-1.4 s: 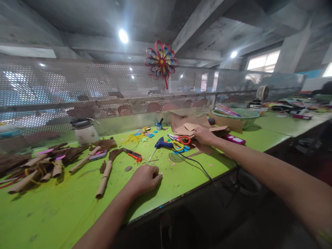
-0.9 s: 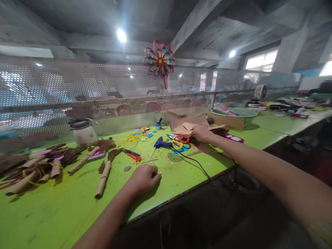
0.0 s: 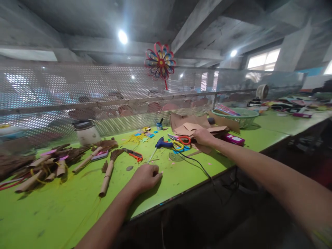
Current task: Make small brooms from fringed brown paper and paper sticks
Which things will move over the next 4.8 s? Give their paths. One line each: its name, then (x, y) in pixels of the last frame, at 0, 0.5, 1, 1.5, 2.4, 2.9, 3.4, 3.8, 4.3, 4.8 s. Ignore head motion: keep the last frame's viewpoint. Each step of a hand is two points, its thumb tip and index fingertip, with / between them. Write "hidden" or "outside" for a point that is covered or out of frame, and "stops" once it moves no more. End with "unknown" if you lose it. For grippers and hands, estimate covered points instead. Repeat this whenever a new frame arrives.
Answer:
rectangular piece of brown paper: hidden hidden hidden hidden hidden hidden hidden (212, 135) (157, 164) (156, 171)

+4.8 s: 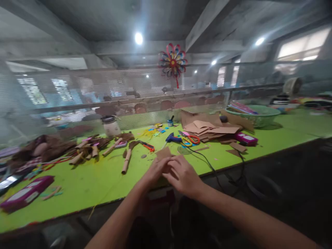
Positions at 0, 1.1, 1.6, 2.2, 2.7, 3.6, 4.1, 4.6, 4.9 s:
small square of brown paper: (239, 147) (239, 147) (239, 147) (236, 142) (220, 143) hidden hidden hidden (147, 138)
rectangular piece of brown paper: (164, 154) (204, 145) (208, 145) (213, 144) stops
right hand: (165, 176)/(166, 168) (215, 152)/(208, 147) (213, 140)/(211, 140) (238, 144)/(238, 143) (219, 145)/(218, 143) (232, 143)/(231, 140) unknown

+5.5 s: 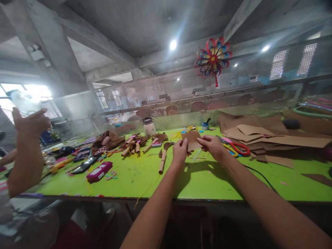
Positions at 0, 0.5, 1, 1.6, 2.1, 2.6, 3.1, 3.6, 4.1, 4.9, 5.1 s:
small square of brown paper: (192, 140) (196, 147) (191, 147) (191, 147) (189, 142) (196, 149) (195, 151) (194, 151) (192, 146) (190, 148) (191, 151)
left hand: (188, 139)/(189, 144) (192, 142)/(193, 144) (187, 139)/(188, 141) (188, 140)/(187, 141) (186, 141)/(184, 143) (192, 143)/(190, 143) (190, 146)/(190, 143) (186, 138)/(189, 141) (187, 142)/(185, 144) (183, 140)/(184, 143) (189, 144)/(188, 142)
right hand: (197, 139)/(200, 143) (196, 142)/(197, 143) (195, 142)/(198, 146) (195, 142)/(199, 147) (195, 142)/(198, 144) (197, 142)/(196, 141) (196, 145)/(196, 142) (195, 145)/(195, 143) (197, 141)/(197, 142) (195, 145)/(197, 145) (195, 146)/(197, 147)

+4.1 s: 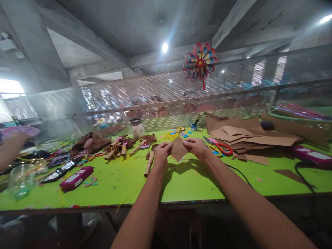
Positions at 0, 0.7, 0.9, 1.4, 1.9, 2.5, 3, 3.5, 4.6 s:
small square of brown paper: (178, 149) (177, 151) (178, 154) (179, 152) (179, 152) (180, 147) (184, 155) (182, 155) (180, 153)
left hand: (174, 144)/(172, 146) (170, 143)/(171, 146) (176, 147)/(175, 145) (172, 141)/(174, 145) (166, 136)/(175, 145) (176, 146)/(173, 148) (178, 147)/(178, 150) (179, 149)/(177, 146) (175, 144)/(173, 149)

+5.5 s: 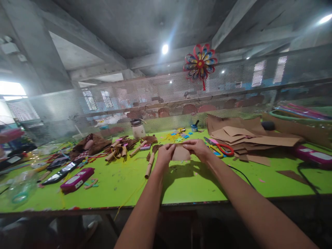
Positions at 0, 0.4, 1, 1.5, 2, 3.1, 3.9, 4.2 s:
small square of brown paper: (181, 153) (179, 148) (177, 142) (182, 152) (182, 153) (183, 158) (183, 160) (184, 161)
left hand: (177, 146)/(178, 147) (178, 151)/(176, 146) (170, 146)/(173, 146) (175, 147)/(175, 146) (178, 147)/(178, 144) (183, 151)/(182, 153) (182, 149)/(180, 157) (182, 149)/(182, 158)
right hand: (183, 147)/(182, 144) (184, 146)/(184, 146) (181, 147)/(183, 149) (182, 146)/(180, 144) (183, 147)/(181, 144) (184, 150)/(182, 148) (181, 153)/(182, 153) (183, 153)/(184, 154)

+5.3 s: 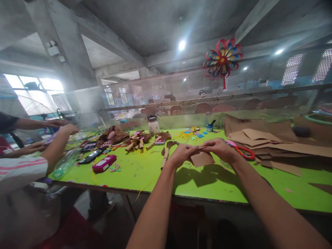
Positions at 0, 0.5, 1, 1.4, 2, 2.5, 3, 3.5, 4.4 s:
small square of brown paper: (201, 159) (194, 161) (193, 162) (193, 161) (194, 162) (195, 162) (195, 165) (197, 164) (194, 162)
left hand: (200, 148)/(199, 156) (191, 150)/(189, 155) (190, 150)/(188, 156) (192, 152)/(192, 153) (192, 153)/(191, 155) (193, 153)/(192, 158) (193, 154)/(192, 158) (194, 155)/(191, 158) (189, 151)/(187, 155)
right hand: (202, 151)/(200, 149) (196, 153)/(192, 152) (195, 154)/(193, 153) (194, 152)/(195, 153) (193, 151)/(193, 153) (194, 151)/(196, 155) (193, 154)/(196, 158) (196, 151)/(198, 157) (193, 151)/(195, 153)

